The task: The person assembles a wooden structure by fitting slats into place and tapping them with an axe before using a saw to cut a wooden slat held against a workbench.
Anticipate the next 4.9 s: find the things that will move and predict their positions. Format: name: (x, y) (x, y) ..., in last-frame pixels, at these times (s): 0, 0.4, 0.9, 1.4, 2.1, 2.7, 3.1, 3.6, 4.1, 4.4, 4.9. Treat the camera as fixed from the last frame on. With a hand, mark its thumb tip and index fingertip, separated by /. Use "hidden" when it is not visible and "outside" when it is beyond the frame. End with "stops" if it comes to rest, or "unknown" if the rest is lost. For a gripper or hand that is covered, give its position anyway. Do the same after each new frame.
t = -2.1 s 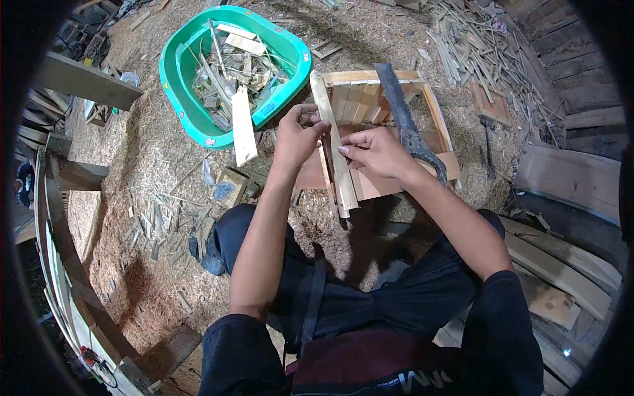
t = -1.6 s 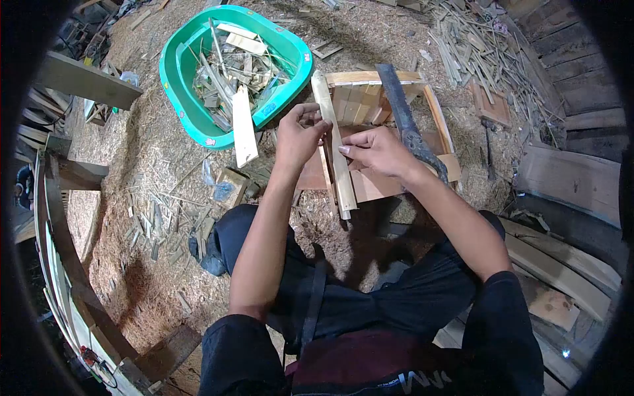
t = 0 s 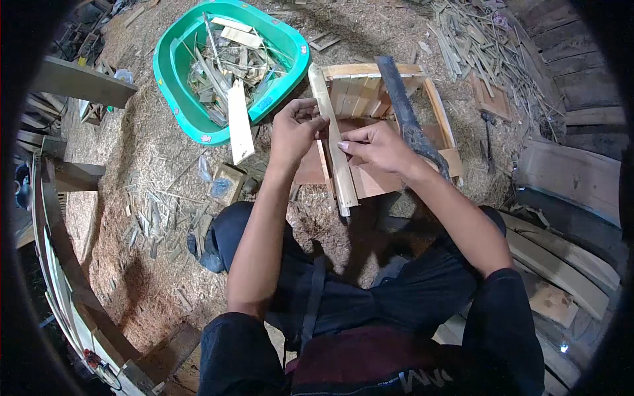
pale wooden slat: (333, 136) (346, 129) (339, 135) (326, 123) (335, 133) stops
left hand: (327, 118)/(319, 102) (342, 114)/(328, 81) (331, 115)/(321, 98) (312, 102)/(305, 88) (327, 116)/(320, 104) stops
right hand: (342, 146)/(337, 146) (356, 147)/(350, 145) (345, 152)/(341, 151) (342, 164)/(342, 170) (346, 173)/(346, 180) (345, 174)/(347, 164) (341, 176)/(352, 152) (337, 171)/(349, 144) (338, 170)/(349, 144) (342, 157)/(348, 141) (344, 154)/(347, 148)

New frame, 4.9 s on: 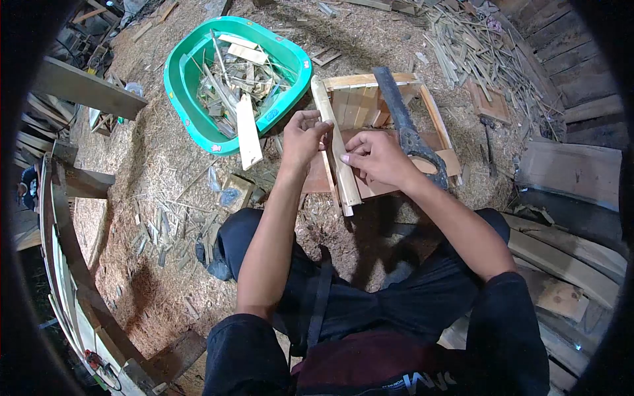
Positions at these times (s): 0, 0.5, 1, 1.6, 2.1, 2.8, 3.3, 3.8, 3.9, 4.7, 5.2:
pale wooden slat: (335, 140) (336, 140) (334, 142) (334, 141) (334, 142) (334, 142) (334, 142) (335, 142) (335, 138) (362, 129) (345, 128)
dark hand saw: (403, 124) (403, 124) (403, 124) (403, 124) (403, 124) (403, 124) (403, 124) (403, 124) (403, 124) (403, 124) (402, 104)
left hand: (331, 123)/(320, 115) (332, 122)/(324, 115) (329, 122)/(321, 115) (329, 123)/(322, 115) (325, 123)/(322, 116) (326, 122)/(322, 116) (326, 123)/(320, 116) (324, 120)/(319, 112) (322, 115)/(316, 104) (373, 123)/(370, 122) (357, 117)/(354, 118)
right hand: (345, 156)/(348, 152) (344, 157)/(347, 158) (344, 155)/(348, 164) (345, 155)/(346, 161) (344, 154)/(345, 158) (352, 171)/(350, 160) (349, 190)/(364, 189) (345, 189)/(361, 187) (349, 178)/(359, 176) (405, 161)/(420, 159) (411, 142)/(419, 139)

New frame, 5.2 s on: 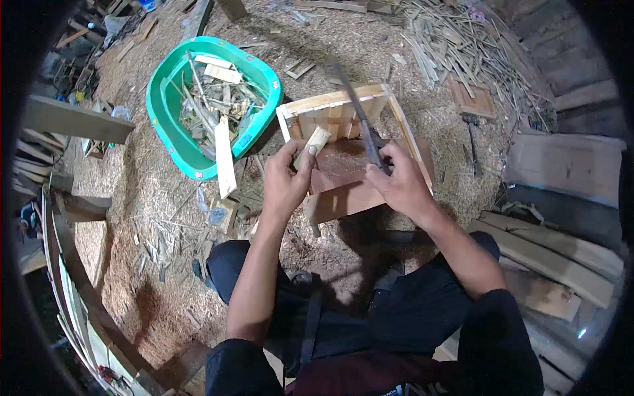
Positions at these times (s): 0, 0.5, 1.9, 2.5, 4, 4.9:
pale wooden slat: (302, 160) (170, 256) (111, 367) stops
dark hand saw: (365, 124) (253, 73) (98, 332) (104, 334) (102, 336) (100, 337)
left hand: (311, 149)/(311, 149) (206, 229)/(188, 209) (96, 343)/(89, 340) (99, 349)/(92, 344) (98, 347)/(97, 348) (100, 347)/(98, 348)
right hand: (368, 167)/(378, 162) (202, 208)/(233, 186) (94, 356)/(100, 354) (96, 353)/(100, 350) (93, 354)/(98, 352) (90, 354)/(96, 352)

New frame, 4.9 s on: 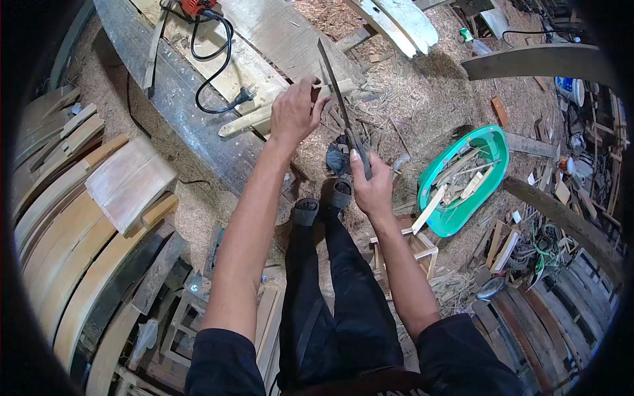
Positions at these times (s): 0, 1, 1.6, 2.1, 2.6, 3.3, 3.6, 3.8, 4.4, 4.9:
pale wooden slat: (287, 108) (286, 106) (314, 78) (310, 77) (321, 93) (313, 74) stops
dark hand saw: (344, 114) (392, 120) (386, 114) (381, 97) (397, 105) (367, 93) (366, 98) (366, 86) (366, 99) (365, 88)
left hand: (322, 98)/(315, 84) (325, 98)/(319, 85) (356, 72)/(352, 58) (353, 78)/(355, 66) (356, 100)/(359, 85) (333, 44)/(316, 23) stops
right hand: (355, 154)/(358, 166) (374, 180)/(380, 178) (385, 166)/(385, 167) (382, 145)/(382, 148) (390, 162)/(390, 163) (371, 139)/(370, 146) (370, 138)/(369, 149) (369, 129)/(368, 141) (369, 141)/(368, 151) (370, 131)/(368, 141)

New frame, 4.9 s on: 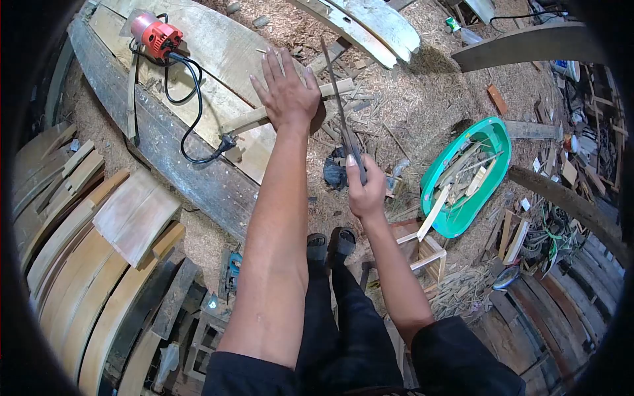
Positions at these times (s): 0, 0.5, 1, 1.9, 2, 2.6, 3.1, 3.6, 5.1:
dark hand saw: (342, 115) (345, 130) (350, 141) (344, 124) (339, 101) (347, 138) (353, 142) (348, 131) (343, 110)
right hand: (352, 163)/(352, 171) (354, 179)/(355, 186) (357, 190)/(360, 200) (351, 167)/(353, 177) (349, 148)/(351, 159) (356, 186)/(358, 192) (361, 186)/(360, 195) (358, 181)/(358, 192) (354, 159)/(355, 168)

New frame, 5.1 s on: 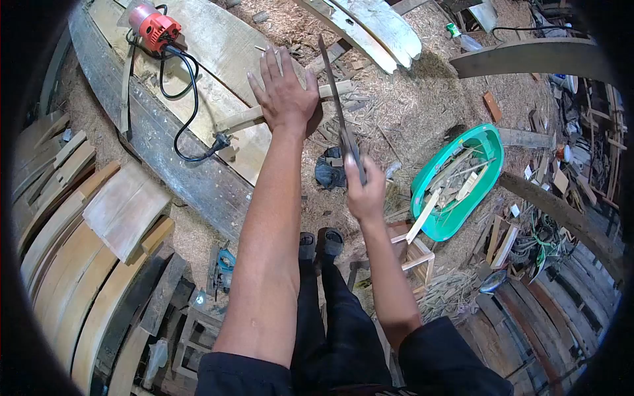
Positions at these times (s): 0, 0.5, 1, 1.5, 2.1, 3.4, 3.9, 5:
dark hand saw: (341, 114) (344, 138) (348, 154) (348, 133) (339, 126) (343, 129) (347, 146) (349, 153)
right hand: (349, 164)/(349, 173) (351, 185)/(351, 190) (353, 204)/(352, 209) (354, 183)/(355, 192) (334, 192)/(343, 177) (347, 178)/(351, 187) (352, 197)/(356, 207) (350, 202)/(352, 210)

